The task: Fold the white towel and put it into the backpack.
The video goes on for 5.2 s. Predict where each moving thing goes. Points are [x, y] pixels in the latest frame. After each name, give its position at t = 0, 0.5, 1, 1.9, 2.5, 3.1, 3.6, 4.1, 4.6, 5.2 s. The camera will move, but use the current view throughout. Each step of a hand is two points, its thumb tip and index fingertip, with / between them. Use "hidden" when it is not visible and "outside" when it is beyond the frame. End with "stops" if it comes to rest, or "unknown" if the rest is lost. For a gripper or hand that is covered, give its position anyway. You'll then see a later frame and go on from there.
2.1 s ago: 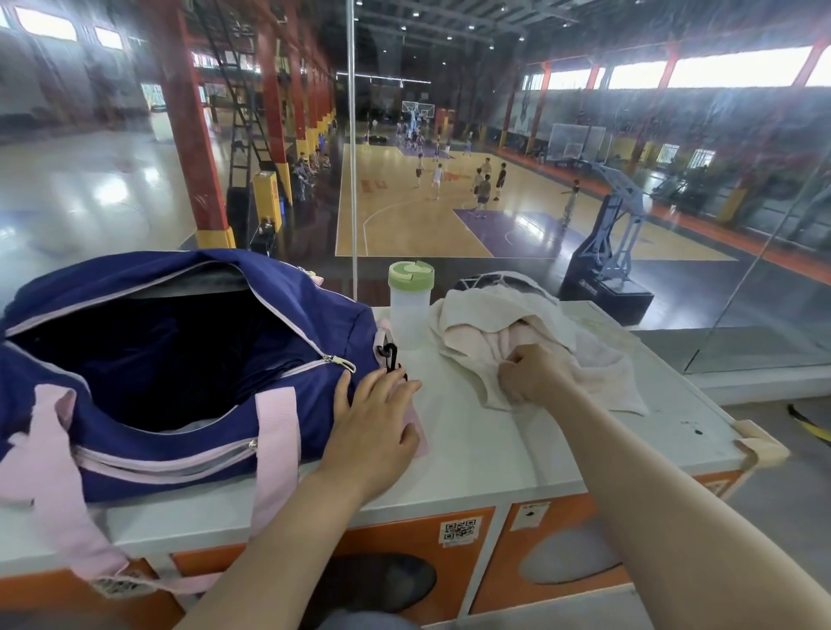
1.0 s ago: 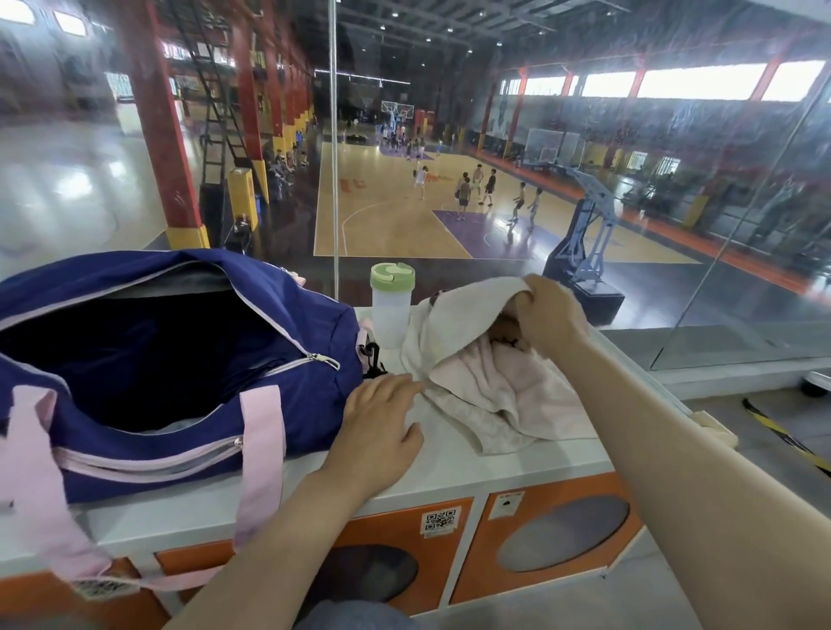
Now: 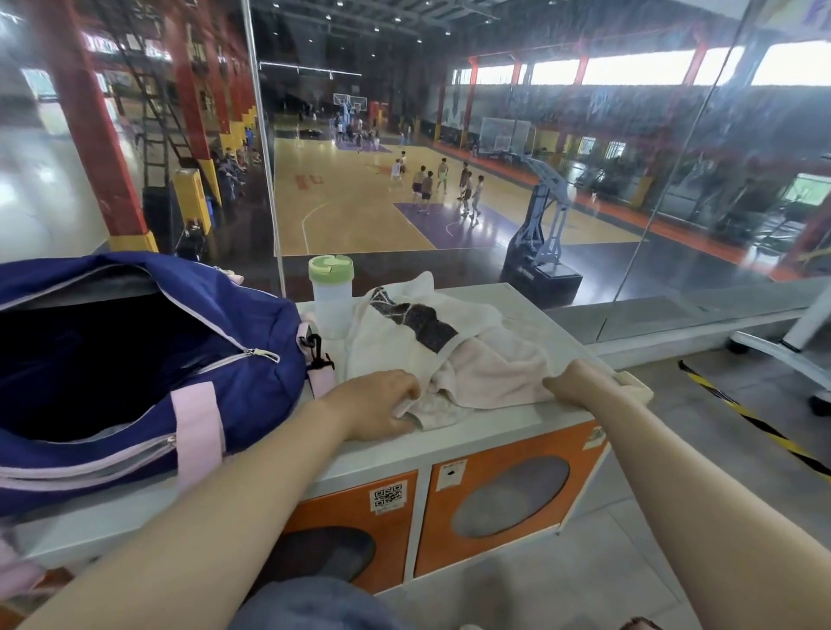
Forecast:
white towel with black stripe: [441, 351] [431, 339] [356, 309] [352, 290] [376, 277] [407, 231] [343, 221] [341, 242] [331, 251] [355, 340]
left hand: [418, 422]/[418, 396] [364, 305]/[382, 299] [319, 207]/[325, 202] [309, 311]/[300, 304] [313, 323]/[321, 331] [267, 290]/[267, 301] [105, 67]/[115, 79] [80, 43]/[64, 46] outside/[49, 8] [200, 211]/[211, 218]
right hand: [550, 376]/[563, 386] [519, 307]/[524, 296] [348, 225]/[347, 244] [322, 159]/[307, 163] [392, 136]/[376, 135] [439, 3]/[422, 11] outside outside/[518, 7] outside/[545, 6] [479, 217]/[477, 216]

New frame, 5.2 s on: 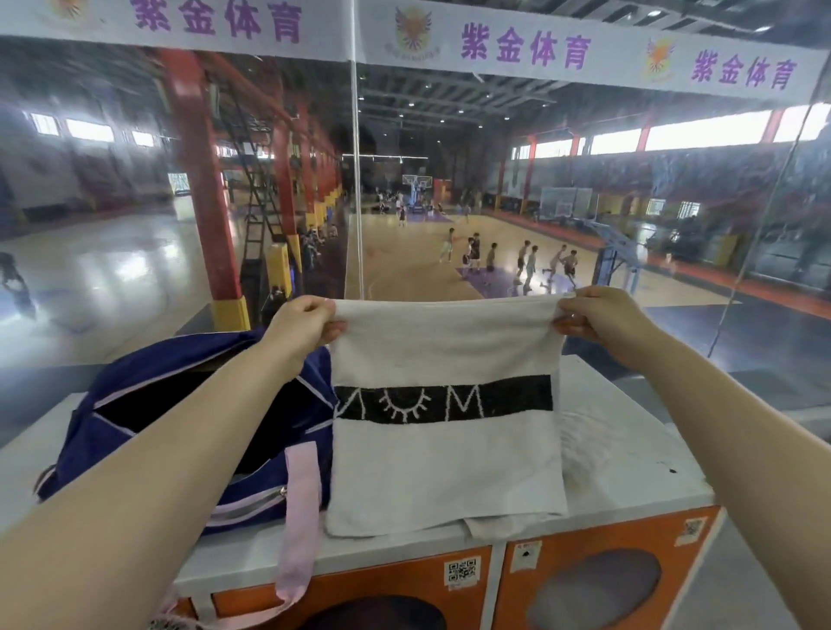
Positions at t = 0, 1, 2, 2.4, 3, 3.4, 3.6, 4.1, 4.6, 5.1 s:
white towel with black stripe: [447, 413] [461, 460] [469, 468] [467, 467] [486, 459] [483, 458] [449, 467] [428, 482] [440, 469] [434, 456]
left hand: [329, 303]/[334, 307] [347, 472]/[355, 477] [437, 470]/[431, 424] [446, 480]/[425, 431] [416, 465]/[400, 429] [396, 464]/[393, 427] [379, 445]/[388, 431] [367, 444]/[381, 451] [399, 461]/[379, 454] [398, 472]/[385, 446]
right hand: [560, 305]/[558, 304] [580, 481]/[578, 470] [554, 423]/[558, 442] [535, 409]/[541, 422] [558, 386]/[572, 385] [518, 354]/[533, 355] [444, 370]/[452, 368] [379, 426]/[384, 425] [465, 436]/[486, 445] [445, 431]/[443, 414]

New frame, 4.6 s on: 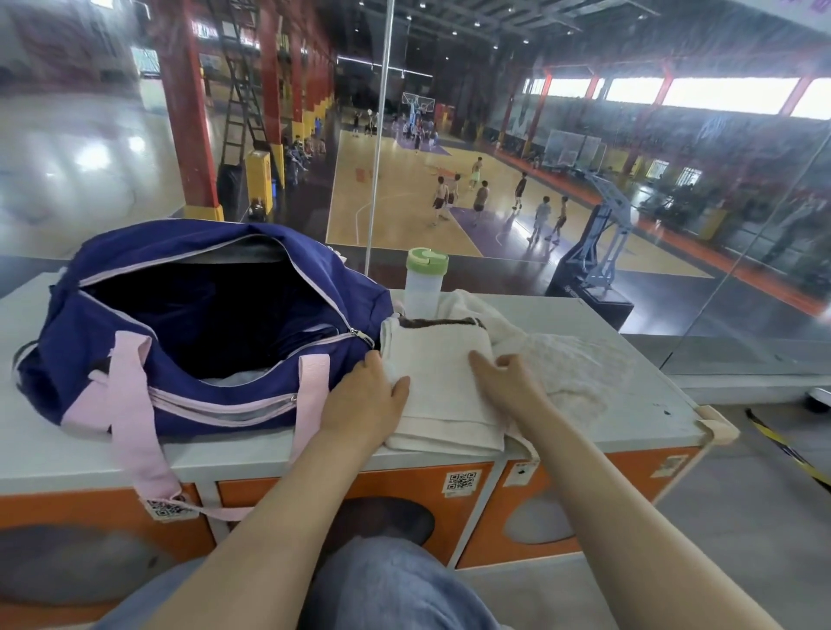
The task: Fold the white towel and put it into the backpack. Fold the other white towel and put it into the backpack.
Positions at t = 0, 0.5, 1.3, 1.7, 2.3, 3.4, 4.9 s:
white towel with black stripe: [441, 383] [441, 368] [248, 320] [200, 358] [220, 340] [215, 274] [184, 288]
left hand: [402, 371]/[380, 362] [402, 380]/[388, 355] [171, 276]/[167, 284] [129, 298]/[122, 266] [115, 279]/[110, 282] [108, 283]/[118, 203] [317, 304]/[308, 256]
right hand: [471, 354]/[488, 366] [458, 343]/[454, 328] [274, 271]/[262, 267] [211, 292]/[188, 256] [224, 264]/[221, 263] [113, 269]/[127, 238] [323, 327]/[324, 305]

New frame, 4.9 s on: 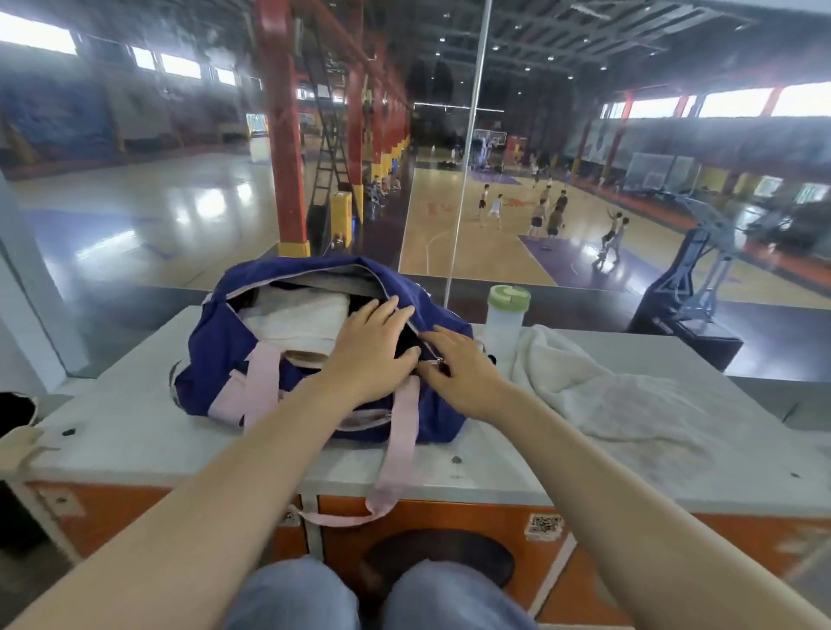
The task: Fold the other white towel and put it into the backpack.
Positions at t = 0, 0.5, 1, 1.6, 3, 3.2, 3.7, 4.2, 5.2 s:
off-white houndstooth towel: [623, 403] [623, 403] [600, 412] [597, 410] [627, 421] [632, 379] [668, 325] [595, 362] [560, 480]
left hand: [416, 343]/[408, 299] [540, 443]/[536, 398] [557, 450]/[566, 415] [574, 406]/[562, 384] [586, 394]/[579, 382] [583, 409]/[579, 398] [561, 388]/[571, 356] [523, 276]/[536, 293] [523, 463]/[499, 462]
right hand: [419, 364]/[419, 343] [565, 453]/[579, 417] [613, 495]/[590, 460] [662, 407]/[654, 401] [638, 339]/[628, 356] [682, 264]/[660, 281] [776, 135]/[757, 171] outside [620, 413]/[614, 429]

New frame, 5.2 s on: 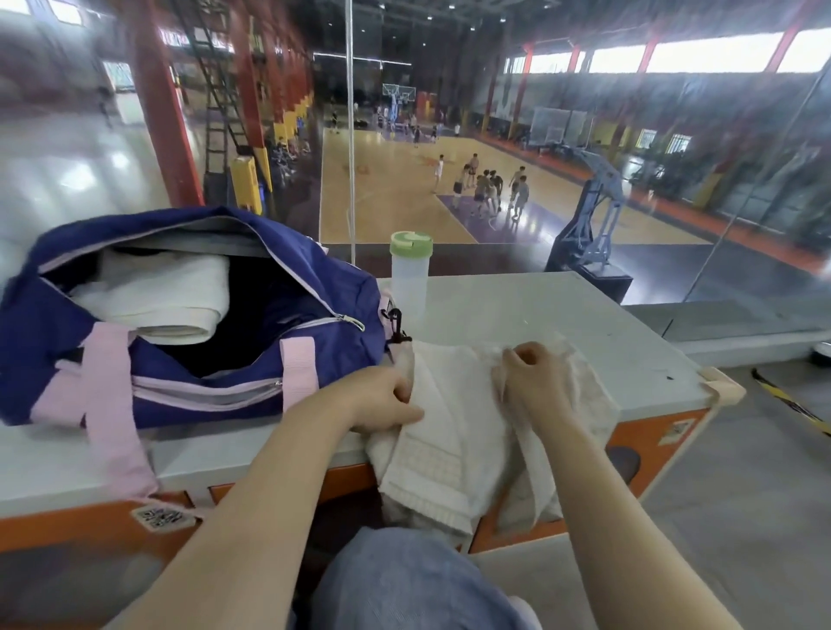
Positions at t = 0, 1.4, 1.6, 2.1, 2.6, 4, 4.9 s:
off-white houndstooth towel: [474, 422] [470, 440] [470, 438] [477, 432] [441, 416] [496, 226] [493, 277]
left hand: [422, 414]/[400, 417] [415, 319]/[433, 347] [451, 332]/[455, 337] [449, 323]/[458, 321] [405, 224]/[420, 228] outside/[283, 28] [322, 44]/[313, 70]
right hand: [513, 349]/[509, 365] [449, 371]/[437, 362] [463, 356]/[450, 343] [503, 350]/[491, 361] [516, 403]/[509, 393] [774, 26]/[748, 64] [742, 78]/[729, 60]

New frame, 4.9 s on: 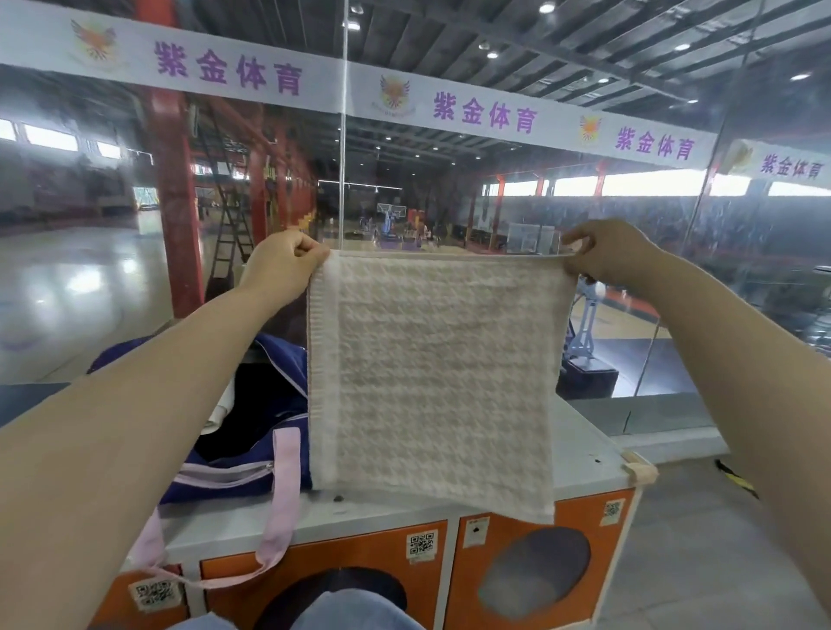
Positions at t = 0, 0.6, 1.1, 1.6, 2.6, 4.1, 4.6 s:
off-white houndstooth towel: [435, 377] [435, 403] [436, 438] [447, 452] [470, 442] [416, 454] [395, 397]
left hand: [328, 245]/[322, 255] [350, 314]/[351, 321] [352, 412]/[353, 414] [354, 457]/[349, 459] [472, 469]/[466, 442] [383, 460]/[362, 443] [368, 421]/[380, 422]
right hand: [566, 261]/[562, 250] [532, 336]/[529, 334] [539, 434]/[536, 436] [558, 455]/[550, 455] [536, 397]/[539, 396] [437, 429]/[450, 446] [411, 377]/[403, 371]

